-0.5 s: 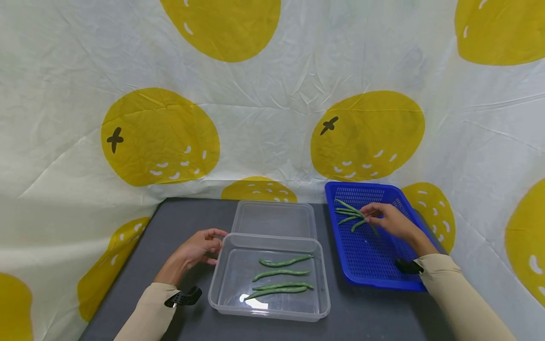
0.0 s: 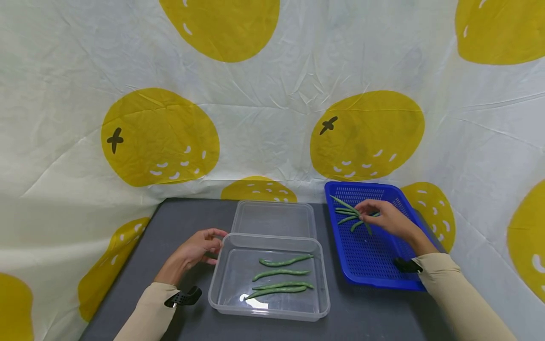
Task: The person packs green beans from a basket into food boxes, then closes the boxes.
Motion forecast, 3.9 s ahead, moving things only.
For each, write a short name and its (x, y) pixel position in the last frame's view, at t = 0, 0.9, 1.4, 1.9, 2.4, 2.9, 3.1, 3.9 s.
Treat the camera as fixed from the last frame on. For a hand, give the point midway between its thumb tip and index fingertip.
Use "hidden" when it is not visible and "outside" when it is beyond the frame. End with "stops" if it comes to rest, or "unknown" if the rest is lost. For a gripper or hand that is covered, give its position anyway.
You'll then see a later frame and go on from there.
long green bean: (356, 211) (345, 216) (336, 219) (328, 224) (315, 230) (303, 240) (299, 243) (283, 276)
right hand: (364, 215) (353, 219) (345, 224) (336, 229) (325, 234) (313, 244) (309, 247) (309, 248)

